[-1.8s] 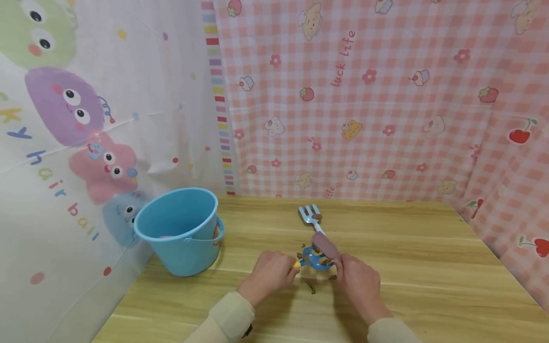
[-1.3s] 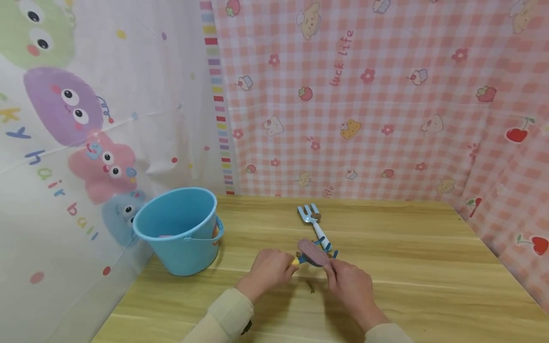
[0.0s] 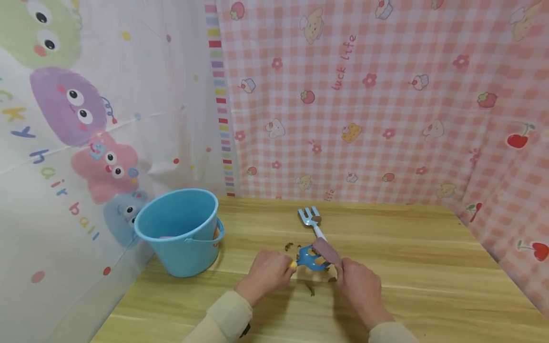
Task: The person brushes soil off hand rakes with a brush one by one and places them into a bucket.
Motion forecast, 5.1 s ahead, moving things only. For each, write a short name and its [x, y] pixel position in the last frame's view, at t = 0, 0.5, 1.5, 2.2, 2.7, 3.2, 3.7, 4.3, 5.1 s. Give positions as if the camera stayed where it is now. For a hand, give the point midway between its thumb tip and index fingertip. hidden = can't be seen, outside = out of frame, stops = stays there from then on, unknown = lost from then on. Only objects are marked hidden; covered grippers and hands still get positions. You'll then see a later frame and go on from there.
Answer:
blue hand rake with yellow handle: [299, 262] [292, 252] [296, 260] [280, 240] [248, 204] [194, 196] [174, 203] [175, 218] [181, 227]
pink brush: [332, 256] [323, 260] [335, 252] [366, 252] [379, 257] stops
left hand: [287, 266] [282, 258] [284, 264] [268, 245] [236, 213] [187, 203] [165, 210] [168, 216] [174, 221]
right hand: [334, 265] [326, 269] [338, 261] [366, 261] [380, 266] stops

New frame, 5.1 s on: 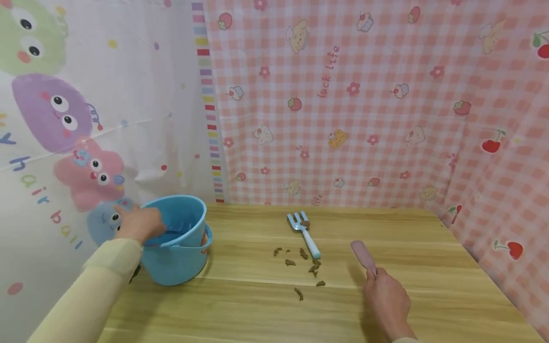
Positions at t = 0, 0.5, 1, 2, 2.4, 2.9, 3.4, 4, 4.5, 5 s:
pink brush: [367, 260] [367, 261] [367, 263] [367, 265] [367, 265] [366, 263] [365, 262] [357, 256] [353, 249] [351, 244]
left hand: [161, 227] [165, 230] [166, 233] [173, 234] [173, 230] [174, 228] [191, 218] [226, 216] [263, 226] [277, 240]
right hand: [366, 270] [366, 272] [366, 272] [367, 273] [367, 273] [367, 272] [365, 271] [358, 263] [354, 259] [351, 254]

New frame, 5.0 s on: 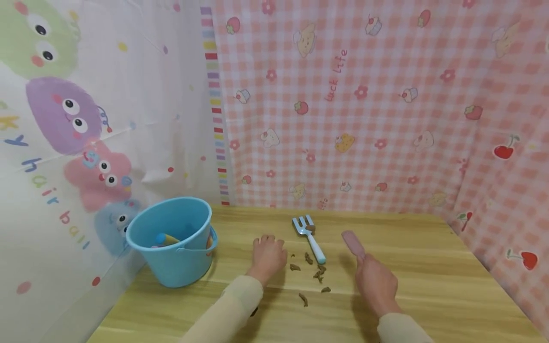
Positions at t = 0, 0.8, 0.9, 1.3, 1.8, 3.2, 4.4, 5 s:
light blue hand fork with white handle: [311, 238] [311, 238] [311, 238] [310, 231] [308, 230] [291, 227] [284, 255] [287, 270]
pink brush: [358, 250] [356, 243] [357, 243] [361, 244] [363, 245] [358, 248] [356, 253] [322, 259]
left hand: [282, 243] [308, 241] [309, 239] [313, 237] [308, 236] [285, 234] [277, 258] [281, 273]
right hand: [357, 260] [356, 253] [357, 252] [362, 254] [364, 256] [358, 258] [356, 261] [323, 264]

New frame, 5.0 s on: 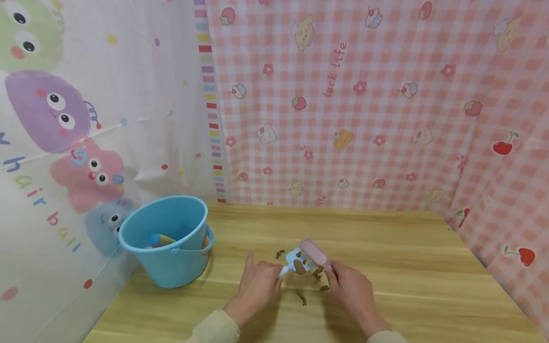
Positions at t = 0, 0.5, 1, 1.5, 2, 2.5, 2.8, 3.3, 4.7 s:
pink brush: [320, 258] [306, 265] [307, 262] [307, 261] [305, 260] [310, 259] [315, 256] stops
right hand: [322, 263] [310, 270] [311, 266] [310, 264] [311, 264] [312, 264] stops

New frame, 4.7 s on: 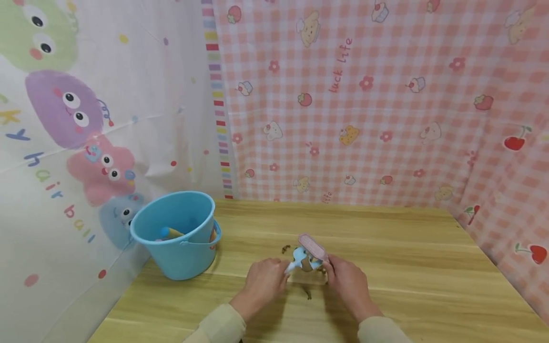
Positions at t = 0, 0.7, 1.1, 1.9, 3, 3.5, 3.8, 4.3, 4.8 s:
pink brush: [318, 252] [316, 254] [317, 250] [317, 250] [329, 245] [327, 249] [317, 254] [327, 251] [322, 256]

